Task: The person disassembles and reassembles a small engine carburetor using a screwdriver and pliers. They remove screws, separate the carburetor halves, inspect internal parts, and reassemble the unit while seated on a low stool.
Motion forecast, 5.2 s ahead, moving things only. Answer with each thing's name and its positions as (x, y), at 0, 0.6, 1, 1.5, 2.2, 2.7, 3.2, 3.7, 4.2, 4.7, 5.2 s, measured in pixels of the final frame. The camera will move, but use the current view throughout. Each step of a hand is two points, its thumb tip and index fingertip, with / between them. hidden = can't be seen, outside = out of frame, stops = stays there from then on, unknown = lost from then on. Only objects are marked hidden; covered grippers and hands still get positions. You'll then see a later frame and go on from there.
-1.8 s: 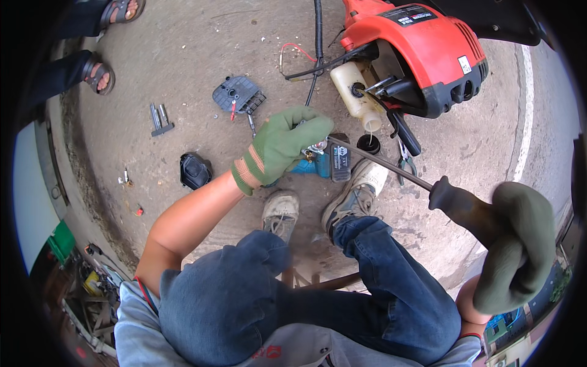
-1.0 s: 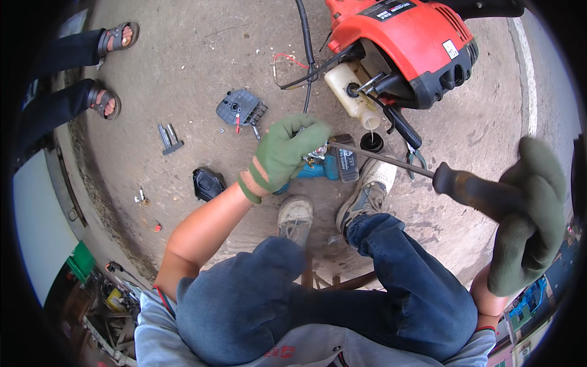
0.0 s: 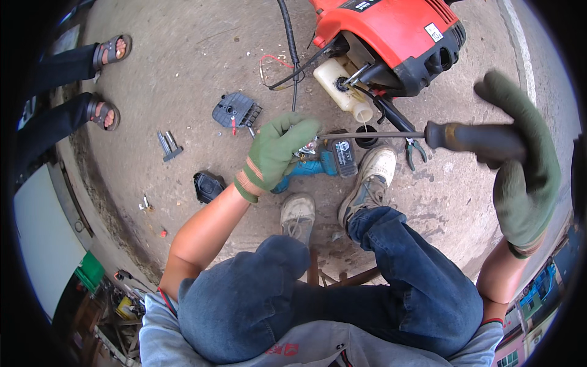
small metal carburetor: (306, 148) (307, 148) (306, 150) (308, 147) (308, 147) (307, 146) (305, 145) (289, 148) (291, 148) (294, 152) (301, 147)
long screwdriver with dark handle: (427, 135) (425, 143) (427, 138) (423, 143) (423, 151) (427, 166) (422, 154) (511, 151) (428, 136) (417, 129) (417, 129)
green-handled needle-nose pliers: (413, 146) (413, 146) (413, 146) (413, 146) (413, 146) (413, 146) (413, 146) (413, 146) (413, 146) (422, 146) (407, 157)
left hand: (308, 121)/(319, 127) (307, 121)/(317, 129) (306, 123)/(315, 131) (310, 121)/(320, 130) (307, 120)/(318, 129) (307, 120)/(318, 129) (305, 120)/(316, 130) (281, 123)/(301, 129) (278, 150)/(302, 130) (300, 181)/(305, 135) (307, 183)/(315, 121)
right hand: (505, 156)/(493, 81) (491, 183)/(511, 82) (505, 168)/(525, 77) (509, 187)/(511, 98) (471, 230)/(519, 95) (509, 230)/(521, 123) (505, 196)/(535, 109) (539, 179)/(534, 158) (421, 156)/(432, 153) (419, 159)/(423, 157) (417, 204)/(430, 203)

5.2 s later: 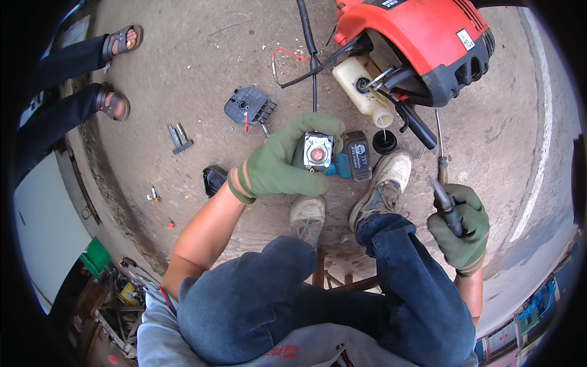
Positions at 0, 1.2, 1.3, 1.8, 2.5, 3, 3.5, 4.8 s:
small metal carburetor: (317, 151) (338, 132) (337, 133) (337, 134) (343, 132) (342, 140) (342, 149) (340, 153)
green-handled needle-nose pliers: (446, 204) (384, 217) (385, 213) (391, 200) (401, 187) (392, 177) (397, 183) (389, 175)
left hand: (322, 189)/(333, 124) (341, 171)/(354, 105) (341, 172)/(354, 106) (341, 167)/(354, 114) (350, 164)/(361, 113) (356, 171)/(363, 118) (355, 177)/(361, 127) (354, 180)/(359, 132)
right hand: (432, 218)/(445, 218) (419, 188)/(426, 165) (418, 189)/(424, 168) (407, 195)/(414, 178) (406, 191)/(415, 179) (406, 192)/(411, 174) (418, 200)/(418, 171) (414, 201)/(411, 173)

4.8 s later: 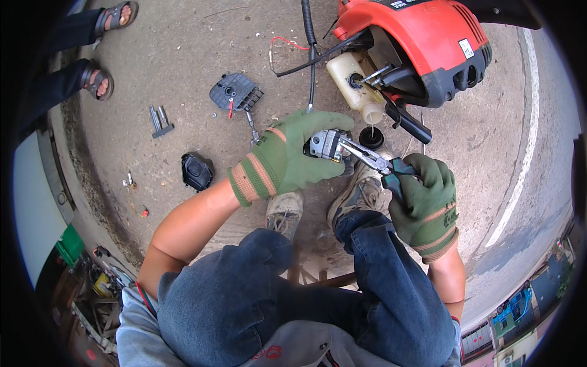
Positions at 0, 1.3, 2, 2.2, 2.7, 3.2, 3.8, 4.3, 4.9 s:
small metal carburetor: (327, 145) (313, 143) (315, 141) stops
long screwdriver with dark handle: (427, 140) (427, 140) (469, 181) (446, 220) (421, 200) (432, 188) (427, 183) (433, 175) (433, 178)
green-handled needle-nose pliers: (383, 167) (420, 170) (407, 158) stops
left hand: (339, 173)/(348, 126) (327, 174)/(340, 127) (331, 164)/(332, 131) (336, 156)/(335, 131) (333, 158)/(330, 131) (333, 158)/(331, 128) (333, 156)/(328, 126) (331, 162)/(328, 126) (328, 164)/(331, 126)
right hand: (398, 198)/(397, 171) (413, 186)/(413, 178) (457, 188)/(463, 175) (435, 234)/(446, 208) (414, 221)/(421, 191) (498, 210)/(481, 173) (477, 199)/(475, 175) (487, 203)/(481, 164) (471, 213)/(490, 175)

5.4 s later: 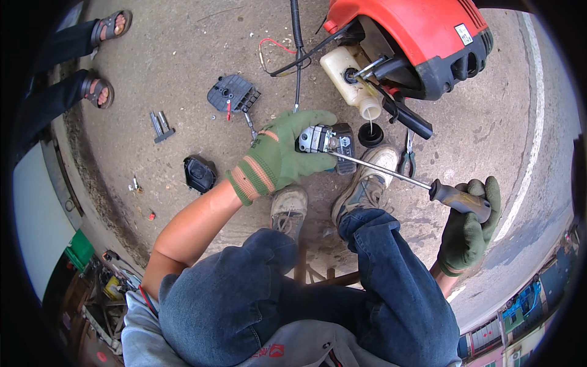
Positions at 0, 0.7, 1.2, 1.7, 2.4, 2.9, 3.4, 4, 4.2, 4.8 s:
long screwdriver with dark handle: (430, 188) (430, 191) (429, 187) (430, 184) (428, 181) (426, 180) (429, 182) (462, 184) (441, 156) (425, 148)
right hand: (473, 224)/(489, 179) (486, 230)/(500, 175) (492, 206)/(476, 174) (494, 212)/(496, 168) (489, 213)/(493, 164) (480, 205)/(478, 161) (481, 205)/(489, 162) (490, 205)/(493, 176) (455, 178)/(451, 168) (315, 167)/(339, 149)

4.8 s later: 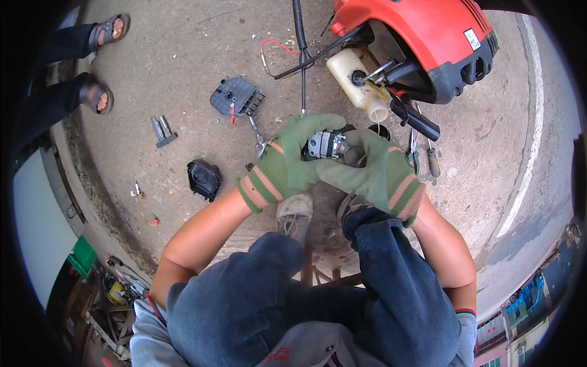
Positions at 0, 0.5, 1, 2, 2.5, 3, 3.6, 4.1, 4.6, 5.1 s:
right hand: (324, 171)/(346, 151) (324, 155)/(341, 157) (325, 156)/(341, 157) (326, 155)/(341, 157) (324, 163)/(332, 156) (337, 167)/(341, 156) (341, 160)/(343, 155) (344, 157)/(342, 150) (339, 155)/(345, 148) (343, 154)/(345, 154)

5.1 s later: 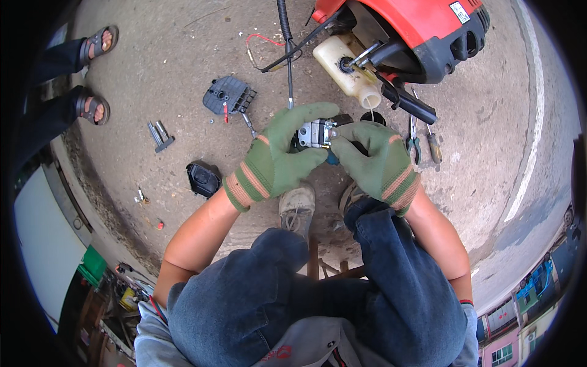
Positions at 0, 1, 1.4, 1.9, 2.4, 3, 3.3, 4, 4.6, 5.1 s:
right hand: (337, 145)/(340, 145) (337, 146)/(339, 143) (336, 148)/(336, 140) (346, 164)/(352, 149) (334, 150)/(336, 145) (333, 151)/(335, 142) (333, 148)/(335, 138) (331, 151)/(335, 146) (340, 148)/(340, 138) (337, 155)/(334, 145)

